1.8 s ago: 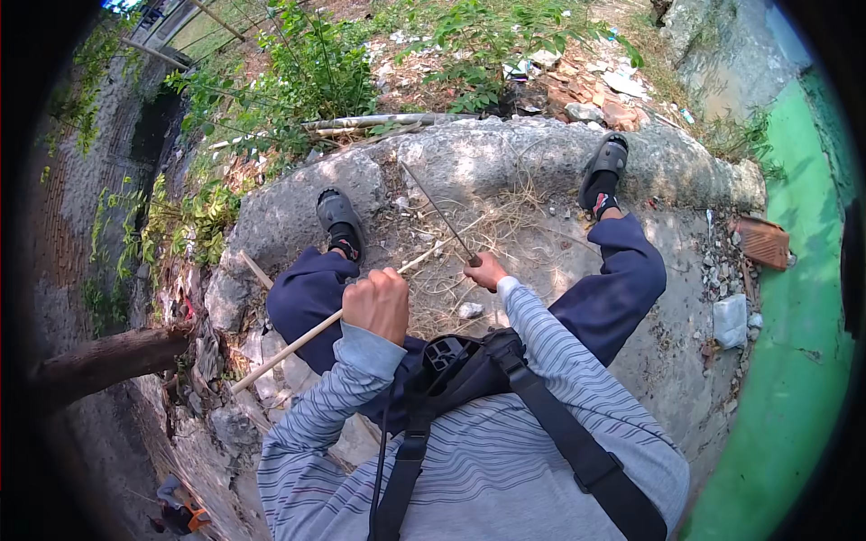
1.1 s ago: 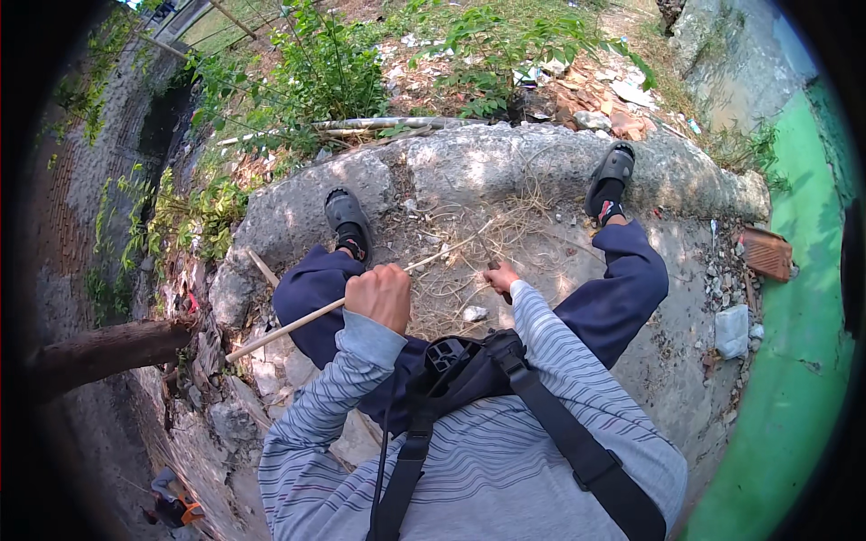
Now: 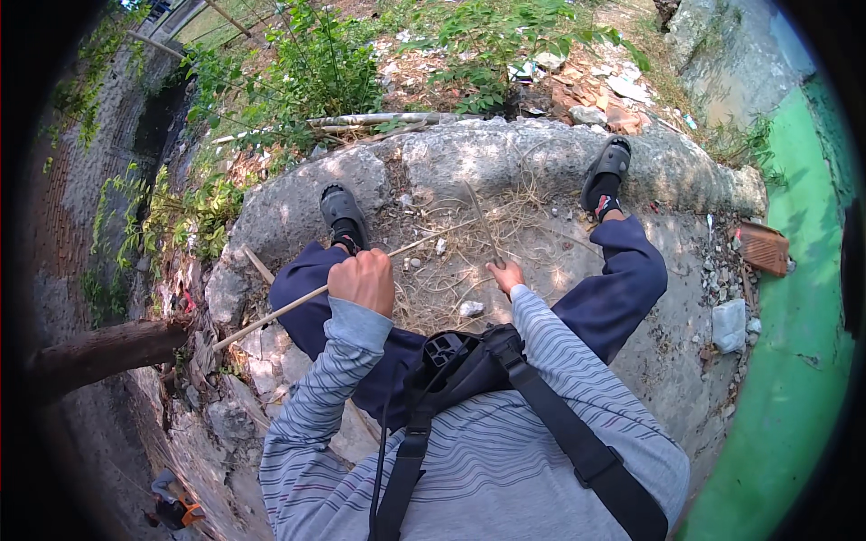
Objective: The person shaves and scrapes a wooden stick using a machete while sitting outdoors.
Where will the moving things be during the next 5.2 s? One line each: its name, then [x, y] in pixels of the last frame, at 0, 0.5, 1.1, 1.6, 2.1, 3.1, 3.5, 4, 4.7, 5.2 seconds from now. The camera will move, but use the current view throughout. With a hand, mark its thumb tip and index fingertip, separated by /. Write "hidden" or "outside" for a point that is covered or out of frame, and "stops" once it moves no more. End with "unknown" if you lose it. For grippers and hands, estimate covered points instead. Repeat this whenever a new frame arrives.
thin wooden stick: [394, 253] [398, 268] [395, 264] [402, 260] [399, 261] [381, 248] [381, 251] [370, 248] [376, 236] [371, 229]
machete with wooden handle: [486, 230] [438, 225] [448, 233] [465, 231] [469, 231] [475, 236] stops
left hand: [376, 263]/[373, 269] [378, 285]/[376, 290] [376, 279]/[374, 283] [380, 274]/[378, 278] [378, 275]/[376, 280] [363, 258]/[359, 263] [365, 258]/[360, 260] [349, 256]/[349, 263] [355, 241]/[353, 247] [349, 231]/[348, 241]
right hand: [488, 263]/[496, 272] [457, 262]/[466, 270] [467, 254]/[474, 271] [476, 252]/[482, 271] [479, 252]/[483, 269] [485, 258]/[487, 276] [487, 254]/[489, 276] [480, 256]/[483, 276] [484, 251]/[490, 271] [483, 250]/[487, 269]

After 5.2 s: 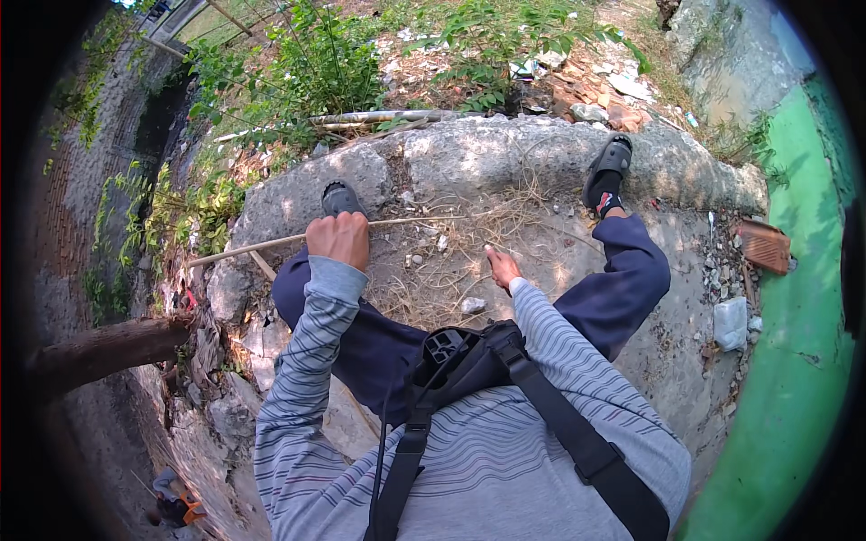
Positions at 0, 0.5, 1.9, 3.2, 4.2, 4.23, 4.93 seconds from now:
thin wooden stick: [375, 223] [381, 215] [348, 252] [386, 155] [518, 147] [523, 149] [534, 127]
machete with wooden handle: [482, 227] [485, 222] [489, 230] [526, 165] [532, 156] [538, 154] [568, 154]
left hand: [353, 225]/[352, 234] [363, 222]/[360, 226] [337, 259]/[332, 260] [370, 276]/[376, 271] [457, 253]/[459, 246] [459, 256]/[460, 248] [447, 259]/[447, 255]
right hand: [486, 246]/[491, 265] [489, 243]/[495, 260] [497, 246]/[500, 270] [523, 191]/[525, 205] [495, 216]/[505, 213] [498, 215]/[508, 212] [529, 200]/[538, 198]

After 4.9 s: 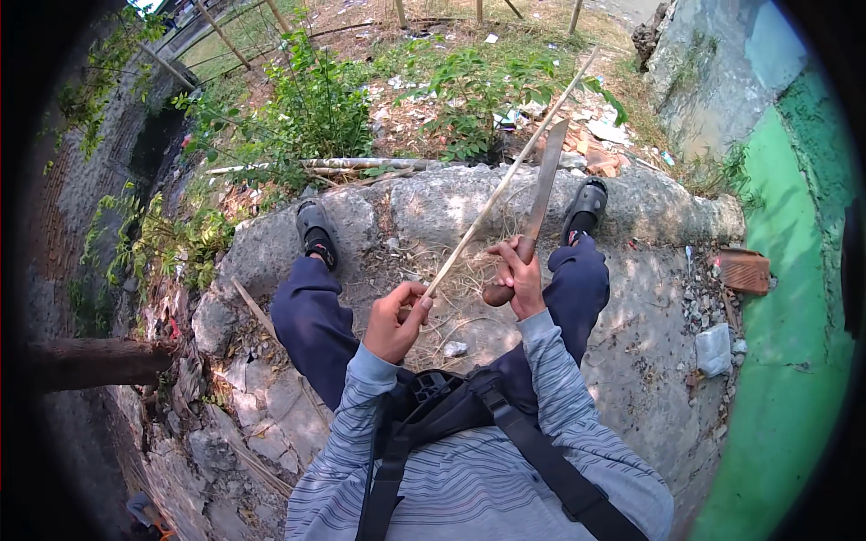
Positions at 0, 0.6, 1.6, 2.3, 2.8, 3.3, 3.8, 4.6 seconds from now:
thin wooden stick: [509, 176] [544, 170] [427, 195] [410, 218] [413, 234] [422, 224] [543, 178] [384, 267]
machete with wooden handle: [541, 200] [551, 134] [484, 193] [481, 188] [509, 147] [475, 155] [623, 141] [575, 175]
left hand: [429, 299]/[429, 296] [454, 291]/[454, 287] [362, 213]/[370, 188] [395, 186]/[391, 153] [411, 204]/[391, 173] [435, 193]/[400, 145] [461, 277]/[439, 227] [360, 313]/[359, 317]
right hand: [505, 244]/[513, 243] [505, 198]/[512, 195] [455, 248]/[465, 241] [452, 260]/[467, 249] [461, 231]/[482, 222] [439, 253]/[466, 232] [563, 162]/[580, 166] [544, 215]/[548, 226]

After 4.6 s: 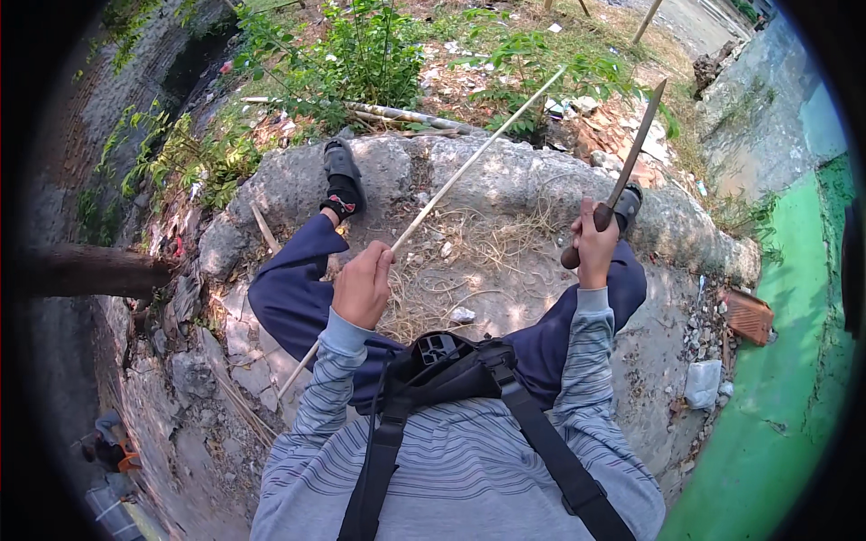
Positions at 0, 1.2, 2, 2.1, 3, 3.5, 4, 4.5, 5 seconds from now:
thin wooden stick: [426, 211] [431, 271] [426, 274] [424, 276] [420, 280] [409, 280] [409, 281] [407, 286] [397, 286]
machete with wooden handle: [626, 169] [434, 244] [424, 247] [423, 247] [427, 242] [422, 240] [419, 252] [450, 227] [459, 232]
left hand: [392, 252]/[388, 258] [424, 282]/[426, 291] [423, 285]/[423, 297] [422, 285]/[421, 296] [417, 289]/[413, 298] [409, 289]/[404, 297] [405, 290]/[399, 296] [402, 296]/[397, 302] [394, 296]/[390, 303]
right hand: [590, 199]/[590, 211] [464, 286]/[472, 283] [464, 284]/[467, 281] [463, 284]/[466, 281] [460, 278]/[463, 275] [457, 279]/[458, 276] [459, 278]/[462, 275] [474, 269]/[476, 267] [486, 270]/[491, 271]

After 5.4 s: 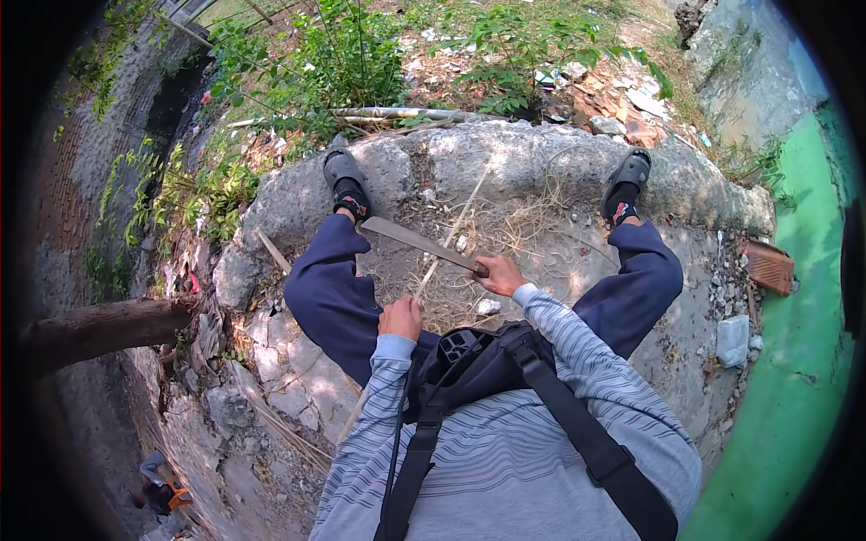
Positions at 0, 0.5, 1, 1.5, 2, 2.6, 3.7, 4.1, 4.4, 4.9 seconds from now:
thin wooden stick: [418, 291] [434, 288] [437, 293] [438, 290] [441, 290] [435, 289] [440, 292] [434, 292] stops
machete with wooden handle: [428, 245] [424, 255] [444, 236] [426, 263] [443, 232] [420, 252] [450, 235] [454, 231] [457, 234] [472, 220]
left hand: [418, 301]/[413, 307] [430, 298]/[433, 310] [433, 299]/[434, 312] [434, 298]/[435, 309] [438, 305]/[435, 306] [431, 301]/[428, 307] [436, 303]/[433, 311] [431, 301]/[427, 309] stops
right hand: [468, 276]/[480, 271] [469, 286]/[471, 281] [474, 276]/[479, 273] [467, 288]/[472, 283] [472, 274]/[477, 272] [463, 282]/[471, 277] [490, 268]/[494, 266] [494, 264]/[496, 262] [497, 266]/[499, 263] [505, 256]/[508, 253]

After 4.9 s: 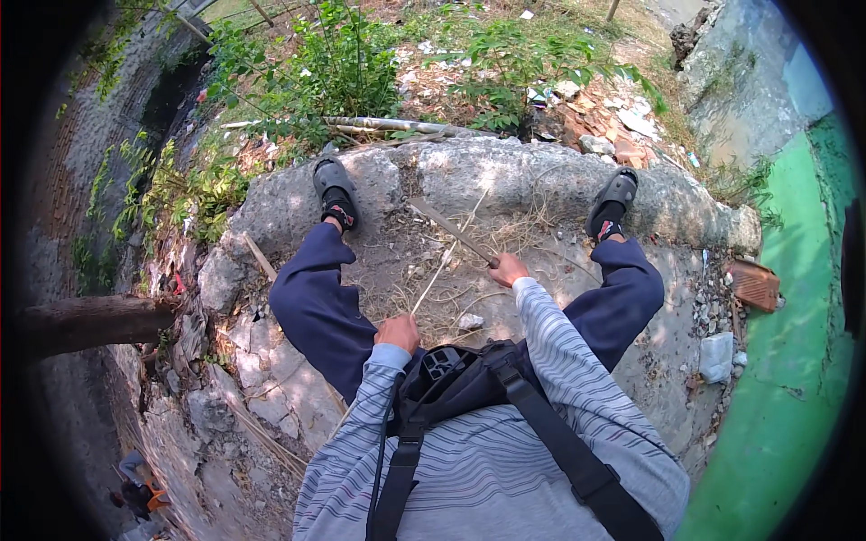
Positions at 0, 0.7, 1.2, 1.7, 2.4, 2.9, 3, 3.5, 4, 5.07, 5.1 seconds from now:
thin wooden stick: [414, 308] [413, 306] [406, 307] [409, 308] [408, 305] [403, 305] [407, 305] [406, 305] [411, 301] [378, 244] [376, 238]
machete with wooden handle: [459, 235] [479, 236] [481, 234] [497, 227] [502, 228] [502, 232] [503, 226] [501, 231] [508, 226] [509, 235] [507, 236]
left hand: [412, 317]/[407, 325] [408, 316]/[403, 323] [406, 316]/[402, 322] [406, 316]/[400, 323] [405, 313]/[402, 320] [402, 313]/[398, 321] [404, 314]/[399, 321] [407, 311]/[401, 318] [409, 310]/[402, 316] [372, 252]/[365, 257] [369, 248]/[363, 251]
right hand: [490, 272]/[493, 269] [504, 271]/[505, 268] [514, 267]/[514, 263] [519, 262]/[523, 261] [517, 263]/[522, 261] [519, 265]/[524, 264] [520, 264]/[524, 263] [519, 261]/[523, 261] [524, 261]/[528, 261] [508, 264]/[515, 270] [505, 262]/[513, 268]

